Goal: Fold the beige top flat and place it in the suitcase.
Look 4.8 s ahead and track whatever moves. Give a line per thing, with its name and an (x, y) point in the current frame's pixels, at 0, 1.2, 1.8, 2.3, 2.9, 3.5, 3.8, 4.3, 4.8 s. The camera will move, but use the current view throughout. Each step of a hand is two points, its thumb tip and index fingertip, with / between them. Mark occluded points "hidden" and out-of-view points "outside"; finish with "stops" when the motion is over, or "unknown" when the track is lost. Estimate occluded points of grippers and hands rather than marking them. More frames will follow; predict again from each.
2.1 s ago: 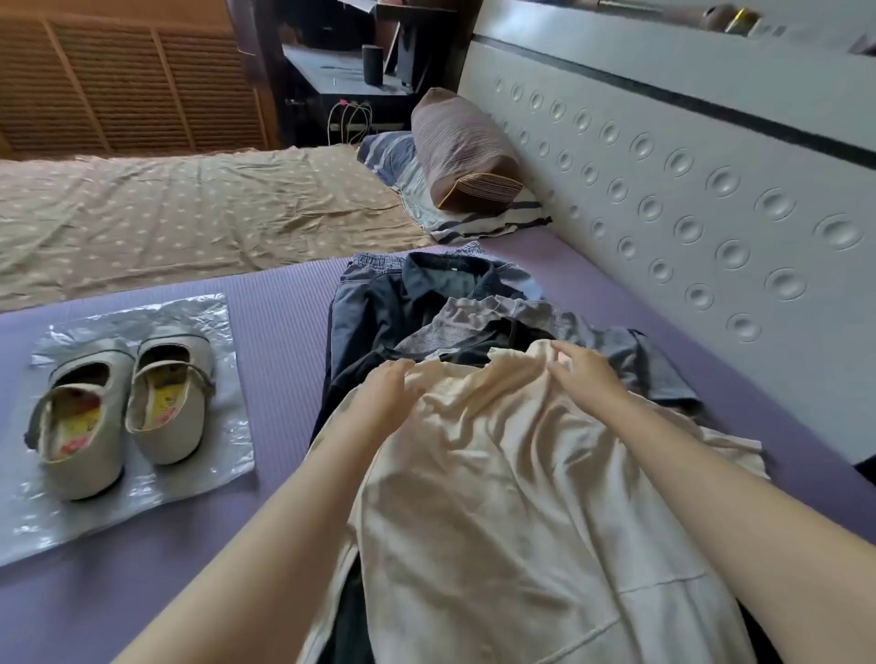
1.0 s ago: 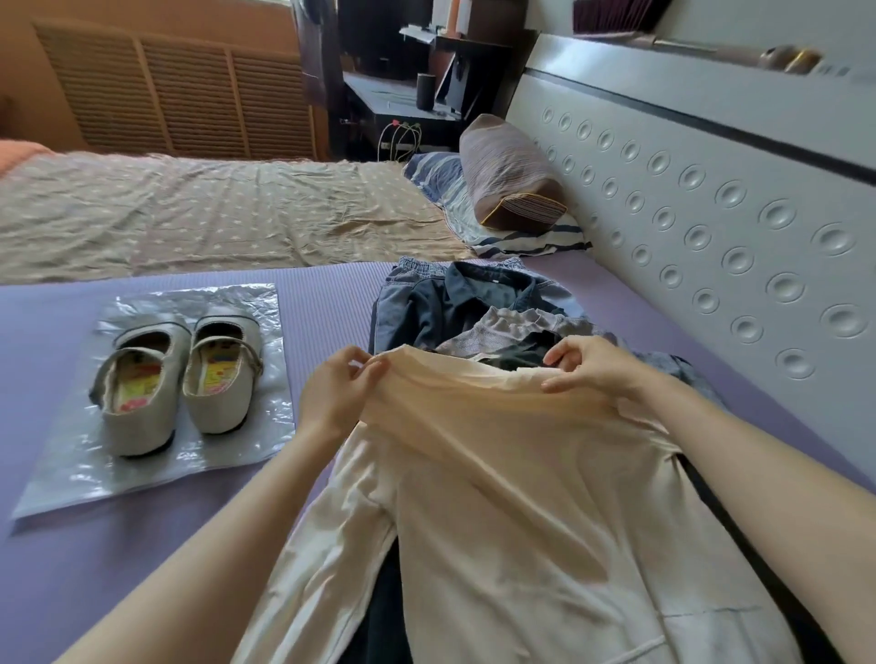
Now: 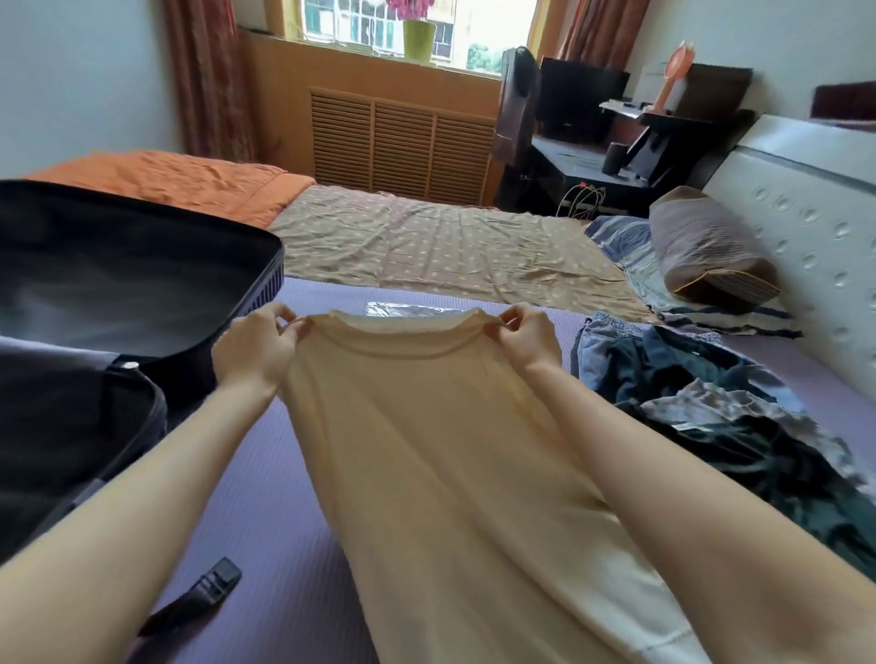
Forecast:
beige long-sleeved top: (472, 507) (534, 568) (517, 598) (521, 618) (522, 583) (525, 592) (506, 604) (499, 630) outside
left hand: (305, 314)/(296, 320) (356, 531)/(326, 508) (291, 549)/(275, 526) (306, 580)/(322, 547) (325, 575)/(295, 544) (256, 494)/(258, 480) (268, 583)/(273, 524) (232, 649)/(228, 639) outside
right hand: (486, 320)/(495, 324) (456, 629)/(464, 629) (452, 627)/(452, 599) outside (577, 581)/(570, 588) (514, 645)/(503, 642) outside outside outside

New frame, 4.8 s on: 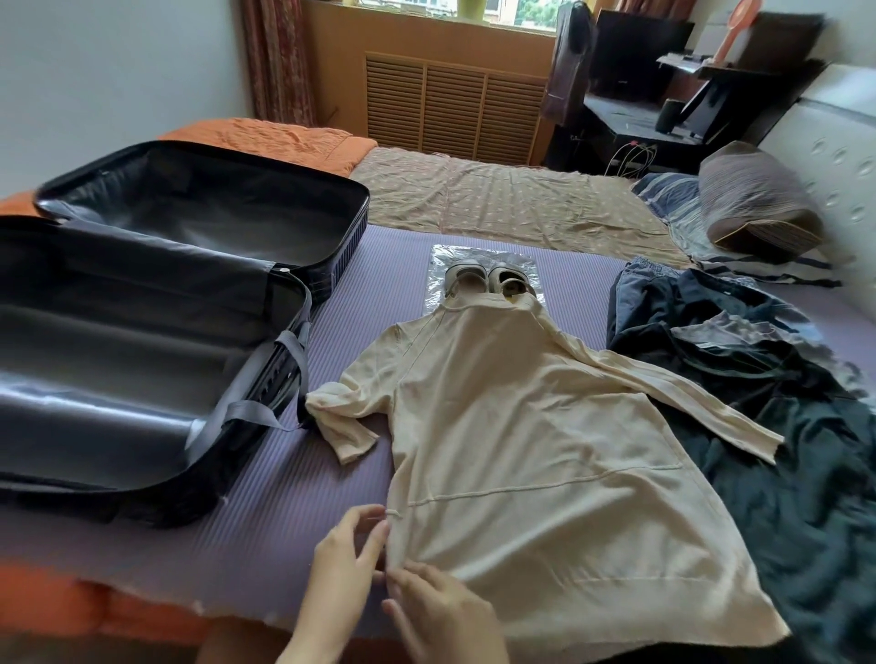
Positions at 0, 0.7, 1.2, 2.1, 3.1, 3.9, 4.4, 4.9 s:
beige long-sleeved top: (534, 445) (532, 457) (529, 451) (488, 460) (502, 467) (504, 474) (511, 468) (493, 458)
left hand: (383, 523)/(387, 512) (419, 530)/(416, 521) (398, 520)/(385, 512) (316, 507)/(306, 485) (496, 564)/(484, 540) (500, 596)/(486, 548) (458, 518)/(447, 464) (376, 352)/(364, 331)
right hand: (381, 616)/(380, 573) (504, 598)/(505, 606) (499, 603)/(501, 585) (599, 557)/(612, 535) (671, 588)/(711, 572) outside/(715, 611) (555, 583)/(543, 574) (443, 370)/(431, 363)

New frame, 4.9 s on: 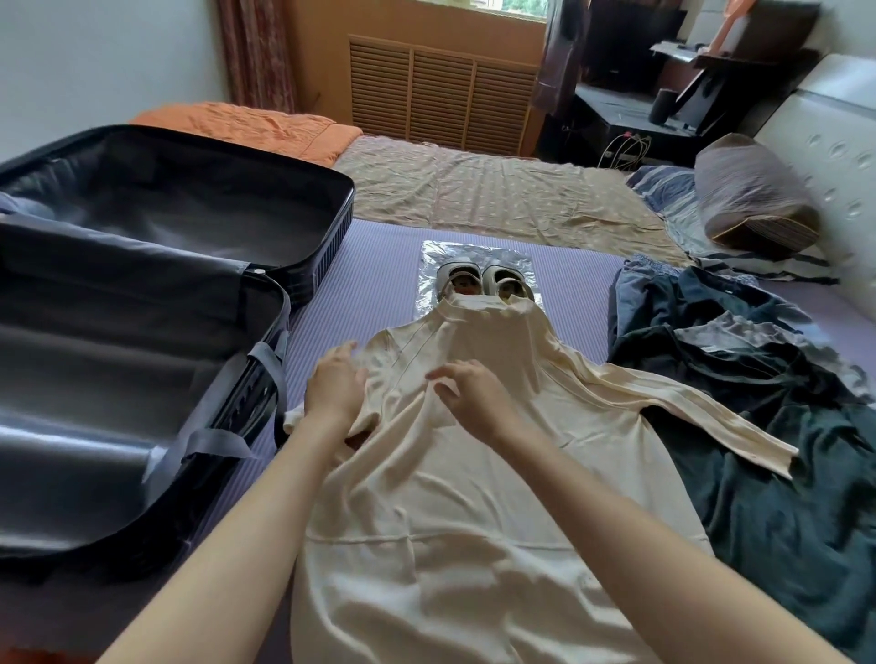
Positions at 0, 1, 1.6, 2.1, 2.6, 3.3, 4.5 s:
beige long-sleeved top: (493, 479) (451, 439) (507, 437) (505, 457) (491, 466) (489, 463) (487, 450)
left hand: (363, 364)/(349, 340) (324, 330)/(329, 319) (389, 395)/(368, 391) (365, 478)/(363, 460) (308, 510)/(318, 501) (347, 470)/(352, 439) (423, 373)/(412, 344)
right hand: (437, 384)/(424, 376) (382, 313)/(381, 306) (428, 384)/(418, 357) (402, 449)/(392, 439) (313, 440)/(324, 419) (463, 420)/(464, 423) (477, 388)/(484, 375)

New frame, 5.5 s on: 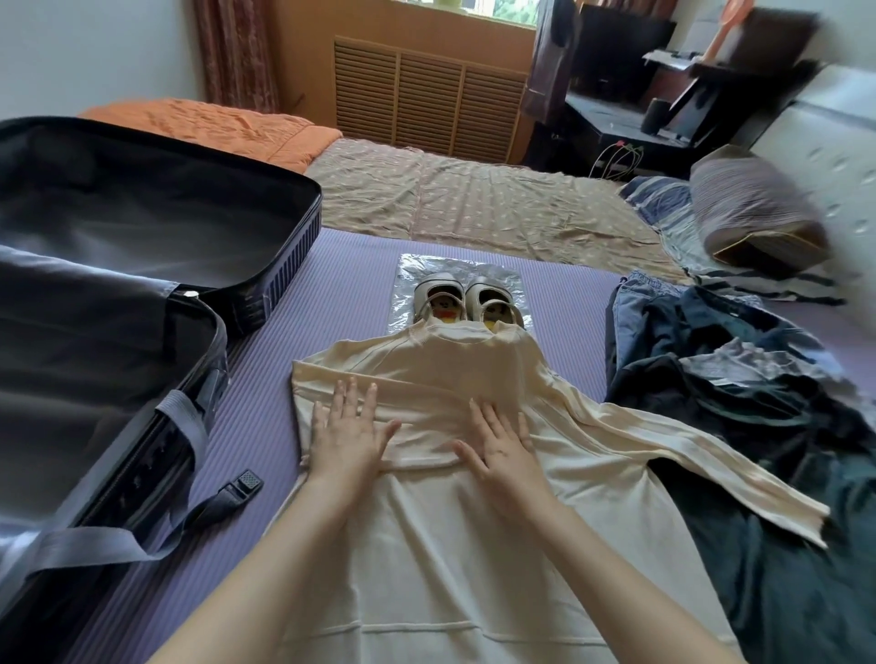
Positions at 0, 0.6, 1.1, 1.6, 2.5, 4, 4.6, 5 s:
beige long-sleeved top: (472, 507) (467, 514) (482, 521) (485, 536) (471, 530) (467, 508) (468, 511) (461, 516)
left hand: (397, 414)/(371, 375) (575, 481)/(525, 435) (548, 470)/(536, 443) (526, 488)/(550, 512) (451, 498)/(440, 479) (440, 406)/(450, 388) (481, 461)/(464, 411) (382, 479)/(354, 473)
right hand: (456, 442)/(471, 395) (762, 506)/(761, 478) (799, 507)/(794, 503) (570, 550)/(554, 535) (567, 457)/(547, 431) (563, 384)/(573, 352) (551, 456)/(560, 401) (495, 494)/(493, 433)

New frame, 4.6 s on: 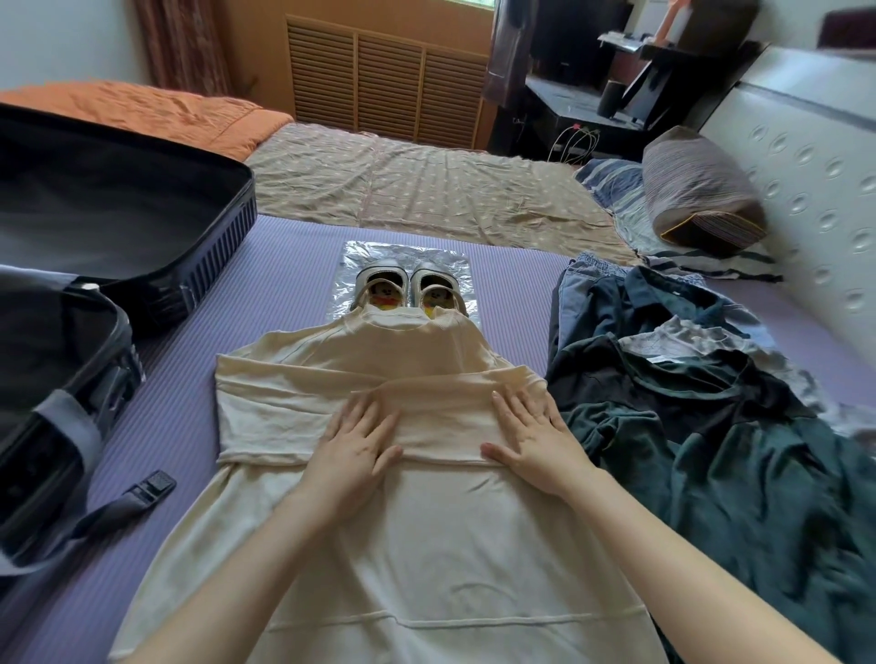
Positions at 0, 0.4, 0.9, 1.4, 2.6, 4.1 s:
beige long-sleeved top: (397, 500) (389, 504) (390, 517) (379, 511) (434, 497) (441, 575)
left hand: (400, 449)/(399, 399) (305, 472)/(283, 467) (225, 509)/(214, 463) (170, 526)/(172, 532) (358, 491)/(366, 453) outside
right hand: (481, 440)/(496, 384) (413, 481)/(426, 419) (316, 444)/(333, 406) (197, 424)/(241, 409) (376, 395)/(403, 378) (376, 576)/(388, 537)

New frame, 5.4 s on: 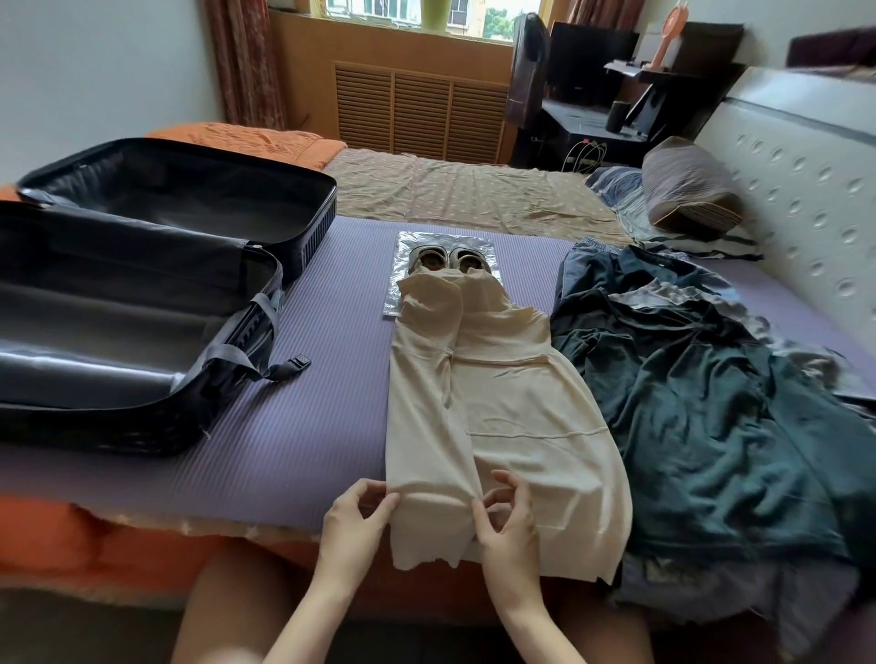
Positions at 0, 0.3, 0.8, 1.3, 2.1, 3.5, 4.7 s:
beige long-sleeved top: (486, 411) (484, 414) (485, 415) (486, 413) (483, 407) (467, 387) (478, 384)
left hand: (395, 494)/(394, 491) (395, 509)/(388, 512) (399, 548)/(371, 516) (415, 512)/(419, 472) (439, 417)/(423, 383) (427, 329)/(414, 319) (431, 381)/(432, 364)
right hand: (475, 499)/(489, 474) (460, 523)/(478, 490) (465, 537)/(472, 501) (445, 533)/(451, 488) (447, 368)/(461, 380) (398, 275)/(407, 267) (451, 369)/(445, 370)

